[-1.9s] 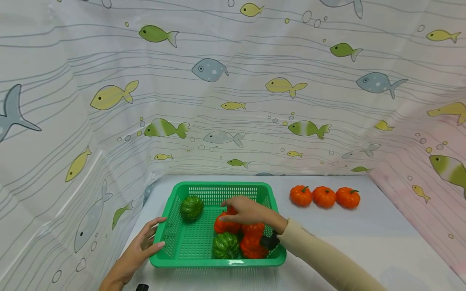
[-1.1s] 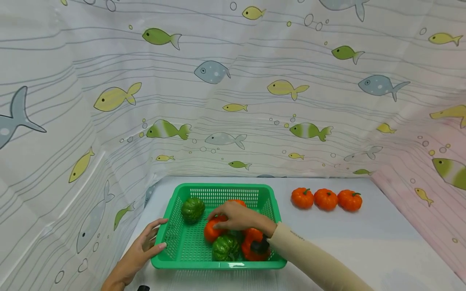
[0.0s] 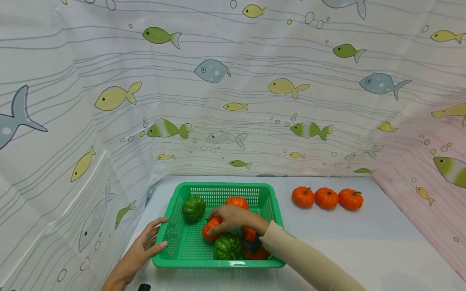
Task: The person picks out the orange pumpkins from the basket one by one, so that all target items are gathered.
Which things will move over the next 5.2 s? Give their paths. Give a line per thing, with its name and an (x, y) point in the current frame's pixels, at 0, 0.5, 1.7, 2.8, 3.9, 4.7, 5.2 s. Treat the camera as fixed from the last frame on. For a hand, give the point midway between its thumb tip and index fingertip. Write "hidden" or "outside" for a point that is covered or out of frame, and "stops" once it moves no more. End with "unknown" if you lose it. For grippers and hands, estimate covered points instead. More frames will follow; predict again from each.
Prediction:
orange pumpkin: (213, 229) (213, 222) (234, 202) (274, 205) (298, 216) (311, 220) (312, 220)
right hand: (204, 227) (204, 223) (229, 201) (270, 204) (295, 216) (308, 219) (309, 218)

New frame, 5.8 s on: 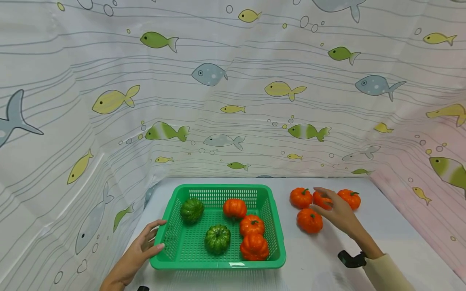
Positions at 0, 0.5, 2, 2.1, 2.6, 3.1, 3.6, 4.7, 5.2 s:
orange pumpkin: (234, 209) (234, 209) (234, 209) (234, 208) (232, 209) (231, 214) (230, 214) (234, 205) (244, 201)
right hand: (309, 198) (284, 190) (226, 208) (226, 213) (227, 218) (223, 218) (222, 216) (226, 205) (237, 202)

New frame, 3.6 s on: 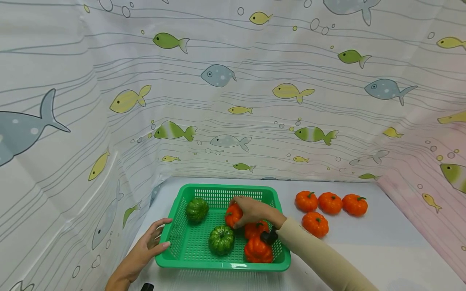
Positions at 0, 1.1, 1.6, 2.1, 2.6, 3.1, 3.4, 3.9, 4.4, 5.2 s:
orange pumpkin: (235, 215) (239, 206) (250, 203) (265, 204) (285, 205) (311, 210) (326, 214) (343, 219) (344, 222) (342, 226)
right hand: (227, 217) (231, 205) (243, 203) (259, 204) (281, 204) (308, 209) (324, 212) (340, 215) (342, 221) (341, 224)

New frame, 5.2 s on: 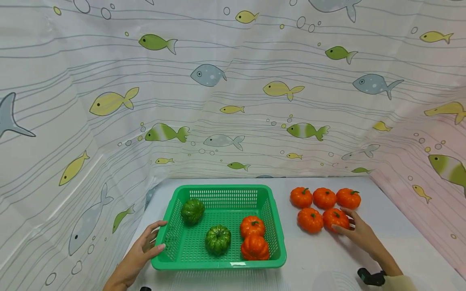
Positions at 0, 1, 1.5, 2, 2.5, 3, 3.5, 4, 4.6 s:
orange pumpkin: (253, 226) (253, 226) (253, 226) (253, 226) (253, 226) (250, 226) (242, 219) (237, 219) (236, 212)
right hand: (335, 218) (297, 194) (264, 200) (243, 210) (240, 222) (245, 231) (234, 220) (228, 222) (228, 212)

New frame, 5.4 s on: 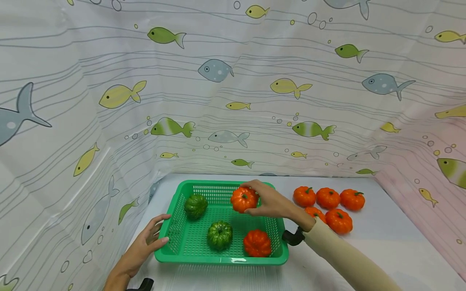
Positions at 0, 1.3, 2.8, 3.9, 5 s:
orange pumpkin: (245, 199) (274, 200) (344, 216) (370, 220) (365, 222)
right hand: (238, 200) (270, 200) (346, 213) (373, 219) (367, 214)

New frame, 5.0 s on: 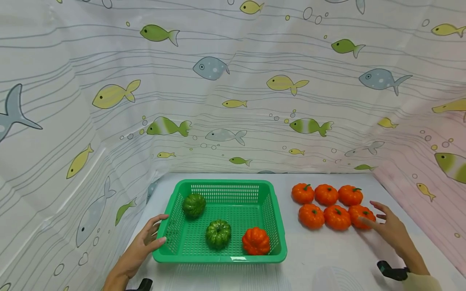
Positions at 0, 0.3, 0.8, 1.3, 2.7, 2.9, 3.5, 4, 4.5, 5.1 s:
orange pumpkin: (256, 241) (256, 241) (256, 241) (256, 241) (248, 233) (244, 229) (249, 237) stops
right hand: (365, 210) (351, 198) (307, 190) (271, 194) (241, 234) (238, 231) (239, 238) (240, 237) (243, 239) (242, 241)

